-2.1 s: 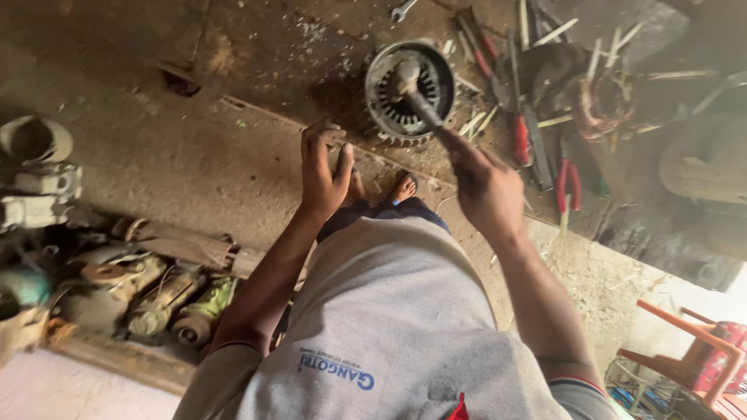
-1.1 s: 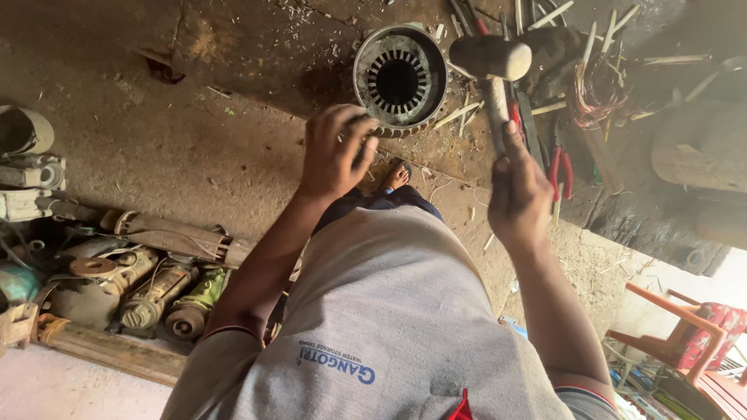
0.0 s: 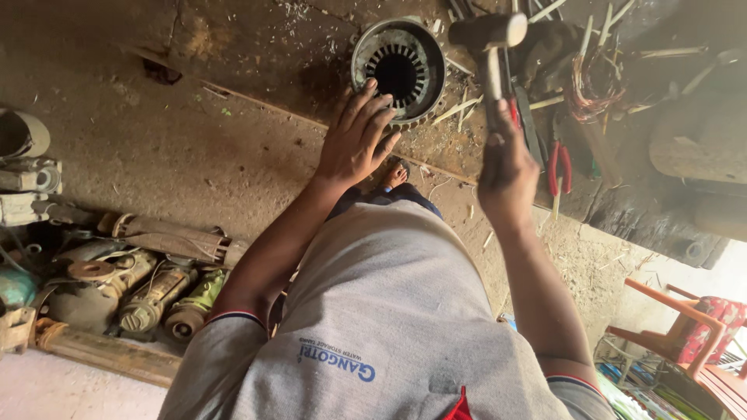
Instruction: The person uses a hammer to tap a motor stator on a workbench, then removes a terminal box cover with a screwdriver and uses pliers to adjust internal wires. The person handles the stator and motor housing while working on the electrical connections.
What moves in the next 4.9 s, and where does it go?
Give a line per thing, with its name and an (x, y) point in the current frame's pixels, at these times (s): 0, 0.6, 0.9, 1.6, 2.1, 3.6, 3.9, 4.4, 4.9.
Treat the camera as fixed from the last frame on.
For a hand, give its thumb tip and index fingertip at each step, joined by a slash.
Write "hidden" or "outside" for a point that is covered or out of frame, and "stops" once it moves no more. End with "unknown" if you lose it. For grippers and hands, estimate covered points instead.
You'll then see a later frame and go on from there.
steel hammer: (491, 70) (469, 46) (457, 65) (463, 85) (440, 96) (520, 113) (524, 124) (533, 132) (533, 132)
motor stator in finned housing: (397, 72) (397, 72) (397, 72) (397, 72) (397, 72) (377, 49) (396, 62) (410, 64) (417, 71)
copper wire bundle: (594, 87) (594, 87) (594, 87) (594, 87) (594, 87) (594, 87) (594, 87) (604, 97) (646, 107)
left hand: (400, 134)/(391, 111) (365, 151)/(353, 132) (353, 149)/(341, 133) (355, 134)/(344, 117) (350, 142)/(337, 128) (425, 102)/(394, 60) (413, 116)/(397, 69) (421, 109)/(398, 69) (428, 108)/(401, 72)
right hand: (497, 135)/(506, 101) (480, 116)/(483, 81) (473, 120)/(471, 93) (482, 138)/(480, 109) (483, 146)/(477, 127) (519, 142)/(532, 127) (523, 146)/(537, 135) (571, 122)/(590, 115) (654, 96)/(655, 91)

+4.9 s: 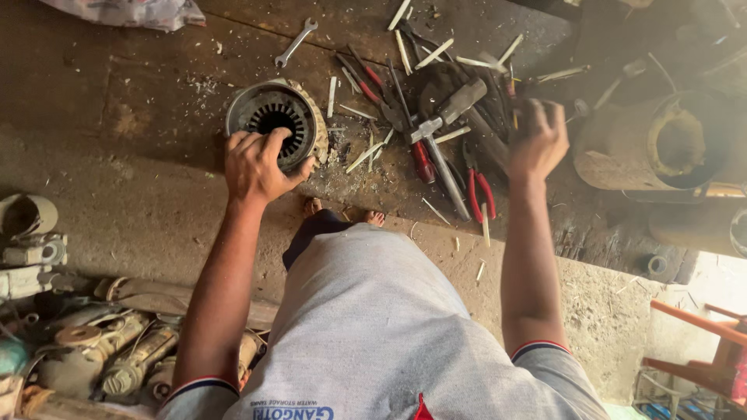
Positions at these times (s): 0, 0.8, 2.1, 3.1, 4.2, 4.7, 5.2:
steel hammer: (439, 159) (431, 145) (365, 108) (376, 152) (375, 176) stops
left hand: (312, 155)/(287, 128) (305, 151)/(282, 130) (232, 96)/(242, 92) (297, 77)/(288, 73) (293, 76)/(285, 75) unknown
right hand: (521, 107)/(520, 103) (428, 168)/(436, 158) (370, 155)/(373, 110) (375, 189)/(384, 159) (378, 207)/(385, 179) (380, 209)/(386, 182) (375, 205)/(382, 178)

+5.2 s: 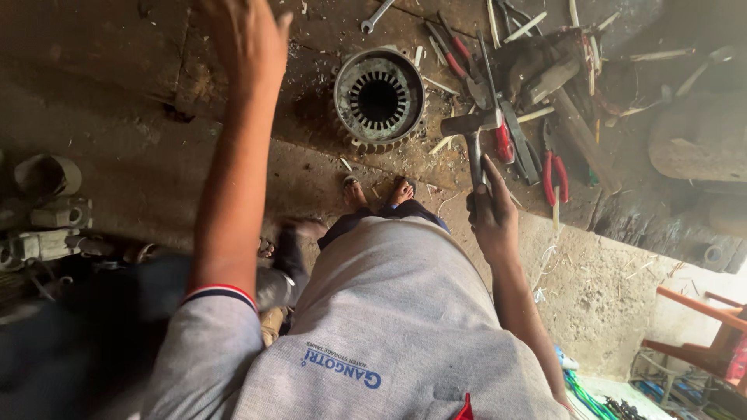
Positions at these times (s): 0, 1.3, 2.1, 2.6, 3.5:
steel hammer: (474, 153) (375, 100) (382, 123) (432, 117) (515, 159)
left hand: (287, 0)/outside (309, 51)/(317, 44) (308, 54)/(310, 39) (311, 53)/(314, 39) (404, 126)/(388, 104)
right hand: (476, 187)/(485, 159) (407, 135)/(392, 101) (423, 161)/(409, 137) (460, 166)/(451, 137) (517, 207)/(523, 183)

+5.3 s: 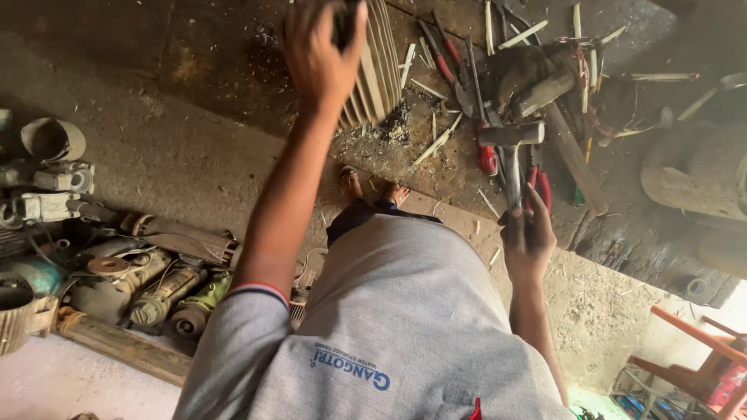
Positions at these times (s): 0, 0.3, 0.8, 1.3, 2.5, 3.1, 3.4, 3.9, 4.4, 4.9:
steel hammer: (512, 167) (515, 143) (473, 92) (452, 88) (469, 102) (496, 108) (508, 134) (471, 152) (455, 131) (511, 126)
motor stator in finned housing: hidden (379, 111) (382, 111) (391, 106) (449, 109) stops
right hand: (514, 212)/(525, 190) (514, 195)/(526, 168) (491, 142)/(492, 113) (480, 134)/(480, 106) (483, 148)/(486, 117) (506, 161)/(511, 135) (514, 183)/(520, 161) (489, 200)/(492, 178) (482, 179)/(486, 152) (509, 181)/(517, 158)

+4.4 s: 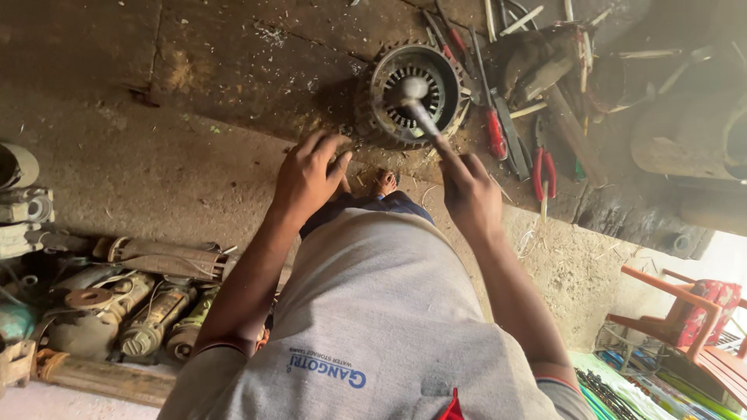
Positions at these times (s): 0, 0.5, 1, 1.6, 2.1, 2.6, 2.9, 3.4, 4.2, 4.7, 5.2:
steel hammer: (421, 117) (479, 108) (455, 99) (461, 106) (456, 116) (444, 110) (426, 97) (463, 65) (457, 76) (483, 77) (466, 100)
motor stator in finned housing: (412, 96) (412, 96) (416, 99) (429, 98) (419, 97) (412, 91) (413, 93) (418, 91) stops
left hand: (351, 155)/(344, 140) (394, 154)/(388, 127) (423, 153)/(402, 114) (425, 149)/(405, 106) (403, 125)/(387, 80) (359, 94)/(348, 62) (363, 96)/(354, 60) (372, 98)/(359, 65) (371, 94)/(360, 62) (368, 95)/(356, 62) (365, 94)/(352, 58)
right hand: (453, 165)/(455, 137) (481, 166)/(487, 141) (477, 150)/(483, 124) (481, 155)/(488, 130) (484, 158)/(487, 129) (481, 149)/(476, 125) (464, 137)/(458, 116) (488, 114)/(486, 86) (489, 122)/(487, 97) (499, 129)/(501, 101) (492, 141)/(489, 122)

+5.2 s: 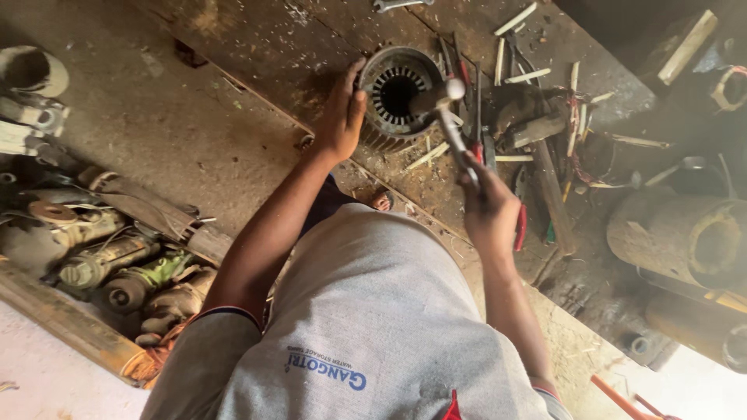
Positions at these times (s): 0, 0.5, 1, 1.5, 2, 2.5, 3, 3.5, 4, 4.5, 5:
steel hammer: (449, 128) (470, 152) (464, 142) (453, 147) stops
left hand: (358, 95)/(358, 60) (400, 102)/(397, 77) (417, 102)/(404, 102) (414, 100)/(401, 100) (414, 106)/(400, 108) (410, 103)/(396, 106) (411, 108)/(397, 105) (420, 105)/(403, 106) (420, 104)/(401, 107) (416, 137)/(397, 112) (408, 153)/(381, 116)
right hand: (465, 175)/(466, 156) (480, 192)/(482, 167) (478, 193)/(481, 160) (461, 188)/(468, 165) (454, 188)/(466, 167) (448, 188)/(461, 163) (448, 186)/(462, 162) (452, 189)/(469, 164) (451, 190)/(469, 163) (451, 189)/(467, 166) (444, 182)/(467, 163)

